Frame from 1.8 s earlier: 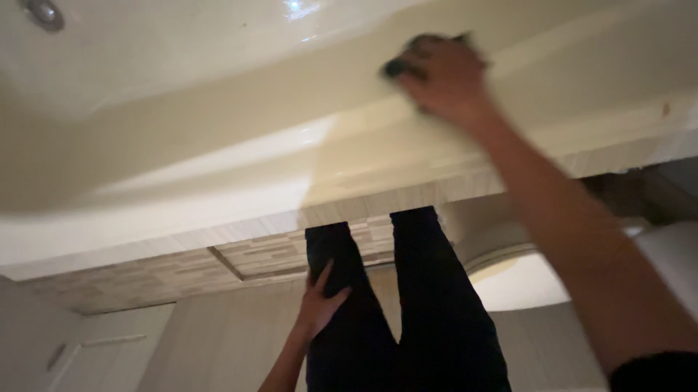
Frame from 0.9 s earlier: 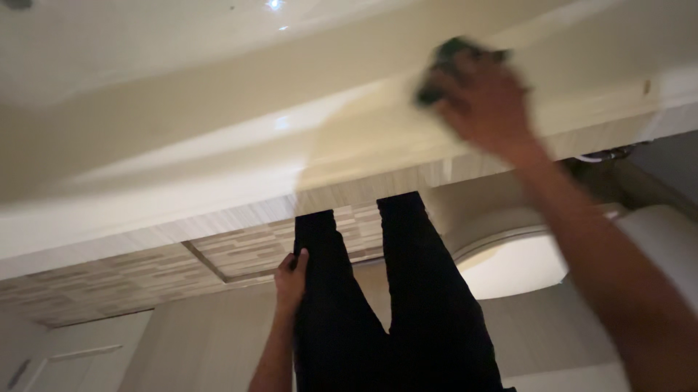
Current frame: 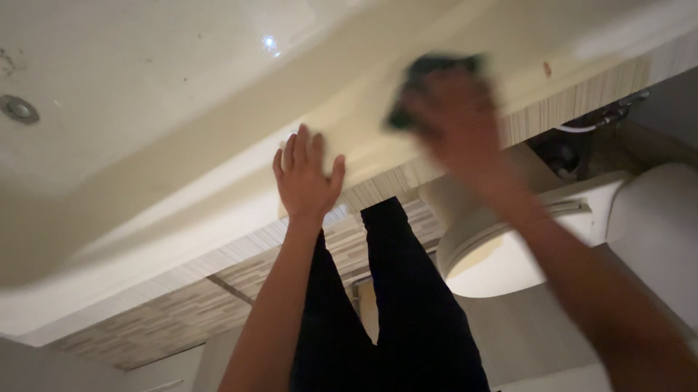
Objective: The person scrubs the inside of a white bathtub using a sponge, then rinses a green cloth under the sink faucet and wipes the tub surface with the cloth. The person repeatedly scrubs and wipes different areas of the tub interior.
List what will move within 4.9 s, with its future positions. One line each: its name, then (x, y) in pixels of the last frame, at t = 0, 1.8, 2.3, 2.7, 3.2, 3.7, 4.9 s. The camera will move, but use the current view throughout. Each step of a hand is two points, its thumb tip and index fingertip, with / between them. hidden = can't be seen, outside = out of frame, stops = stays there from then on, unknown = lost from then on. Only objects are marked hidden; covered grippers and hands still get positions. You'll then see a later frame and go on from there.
dark green patterned cloth: (431, 89) hidden (584, 52) hidden hidden hidden (344, 90)
left hand: (339, 155)/(317, 135) (332, 153)/(314, 140) (339, 151)/(321, 135) (342, 154)/(327, 139) (345, 159)/(332, 143) (349, 162)/(334, 149) (344, 166)/(311, 148)

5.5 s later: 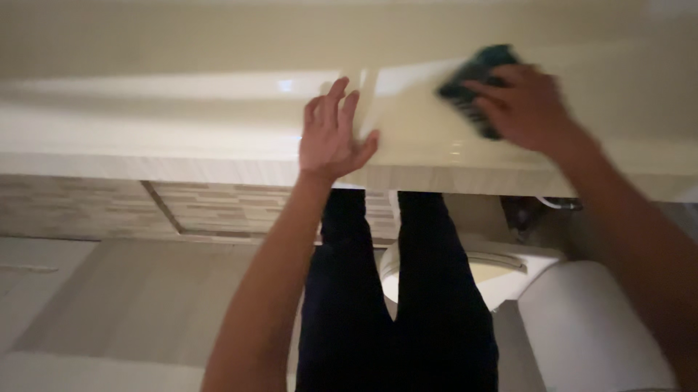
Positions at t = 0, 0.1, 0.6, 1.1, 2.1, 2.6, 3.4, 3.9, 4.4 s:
dark green patterned cloth: (483, 87) (422, 99) (192, 106) (485, 130) (408, 145) (166, 143) (330, 48) (350, 123) (370, 123)
left hand: (371, 132)/(351, 96) (369, 133)/(347, 100) (171, 168)/(143, 160) (286, 169)/(275, 134) (96, 148)/(57, 153) (120, 153)/(87, 145) (112, 149)/(81, 139) (119, 140)/(89, 127) (119, 148)/(88, 137)
right hand: (480, 104)/(471, 87) (421, 116)/(410, 99) (191, 144)/(168, 116) (470, 142)/(470, 120) (402, 163)/(394, 128) (178, 146)/(162, 119) (322, 55)/(321, 37) (358, 141)/(345, 109) (373, 138)/(362, 104)

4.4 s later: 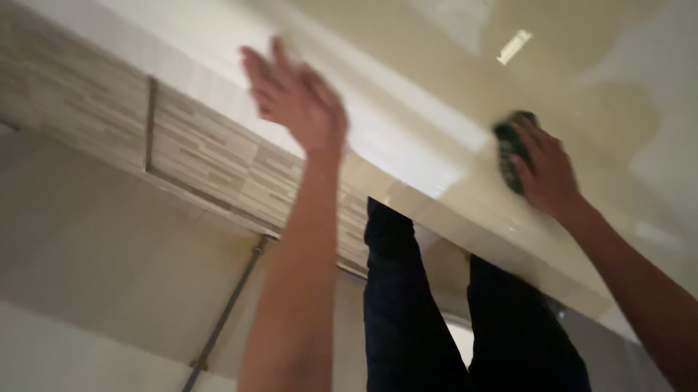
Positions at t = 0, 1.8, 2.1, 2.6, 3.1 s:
dark green patterned cloth: (516, 148) (274, 36) (492, 177) (411, 138) (311, 88)
left hand: (300, 71)/(270, 44) (255, 97)/(224, 85) (261, 90)/(230, 77) (268, 89)/(236, 75) (272, 94)/(235, 84)
right hand: (513, 162)/(515, 128) (301, 58)/(285, 30) (490, 200)/(484, 174) unknown

